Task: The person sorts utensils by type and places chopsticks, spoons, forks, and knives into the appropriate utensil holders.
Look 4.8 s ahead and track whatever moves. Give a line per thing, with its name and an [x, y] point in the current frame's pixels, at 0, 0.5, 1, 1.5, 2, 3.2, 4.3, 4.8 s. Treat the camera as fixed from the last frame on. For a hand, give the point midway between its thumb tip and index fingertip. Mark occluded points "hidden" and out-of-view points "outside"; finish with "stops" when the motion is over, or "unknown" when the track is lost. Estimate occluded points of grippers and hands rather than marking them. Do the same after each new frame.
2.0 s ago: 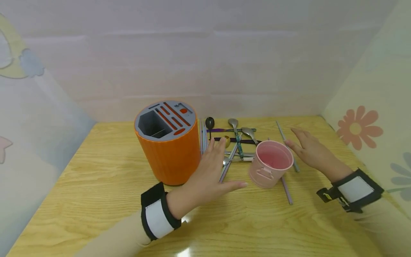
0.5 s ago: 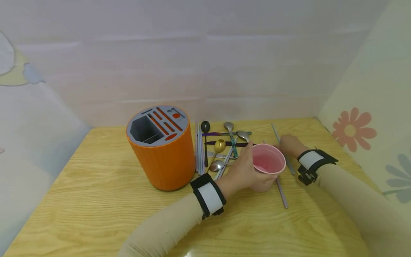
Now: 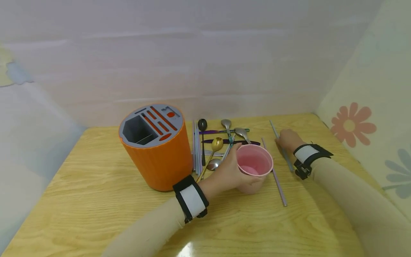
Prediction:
light blue straw: [281, 146] [280, 144] [290, 136] [294, 117] [288, 107] [236, 143] stops
right hand: [285, 142] [285, 141] [295, 125] [300, 109] [288, 111] [269, 142] unknown

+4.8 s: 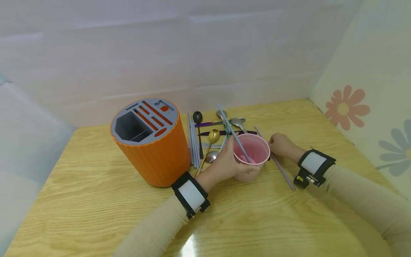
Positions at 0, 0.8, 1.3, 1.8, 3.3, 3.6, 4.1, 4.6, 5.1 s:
purple straw: hidden [283, 156] [287, 142] [303, 109] [268, 135] [269, 134] [247, 132] stops

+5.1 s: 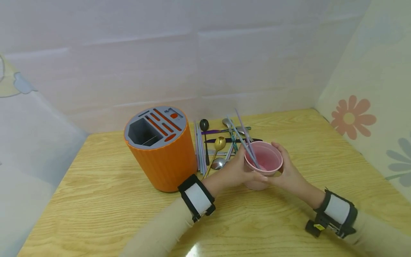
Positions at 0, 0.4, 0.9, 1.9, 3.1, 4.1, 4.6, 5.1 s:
pale green straw: hidden [226, 159] [223, 168] [218, 171] [203, 191] [224, 126] [238, 134] [247, 138]
left hand: [264, 159] [233, 170] [224, 178] [216, 189] [204, 222] [250, 146] [253, 153] [252, 151]

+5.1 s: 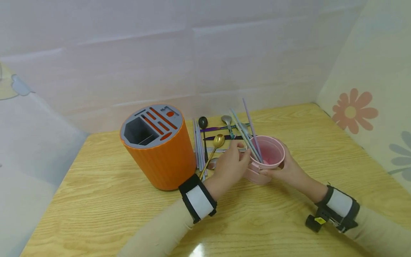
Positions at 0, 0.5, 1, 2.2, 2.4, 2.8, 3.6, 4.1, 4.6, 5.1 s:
purple straw: hidden [221, 164] [220, 168] [218, 175] [214, 186] [214, 199] [210, 137] [209, 121] [227, 105] [225, 134]
left hand: [250, 149] [227, 167] [219, 184] [215, 204] [212, 210] [212, 223] [233, 170] [241, 148] [250, 140] [254, 143]

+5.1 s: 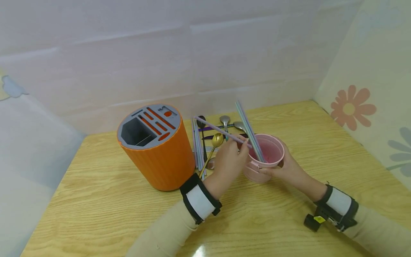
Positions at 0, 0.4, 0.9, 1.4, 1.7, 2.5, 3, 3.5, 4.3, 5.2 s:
purple straw: [224, 133] [228, 134] [229, 135] [239, 140] stops
left hand: [253, 142] [253, 150] [252, 150] [249, 152] [234, 160] [205, 171] [206, 172] [203, 169] [202, 164] unknown

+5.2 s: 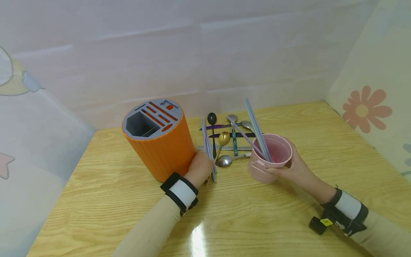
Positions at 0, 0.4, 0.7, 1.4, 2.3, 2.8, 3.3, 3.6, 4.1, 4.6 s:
purple straw: [208, 145] [209, 144] [202, 119] [213, 127] [227, 125] [248, 135] [258, 130] stops

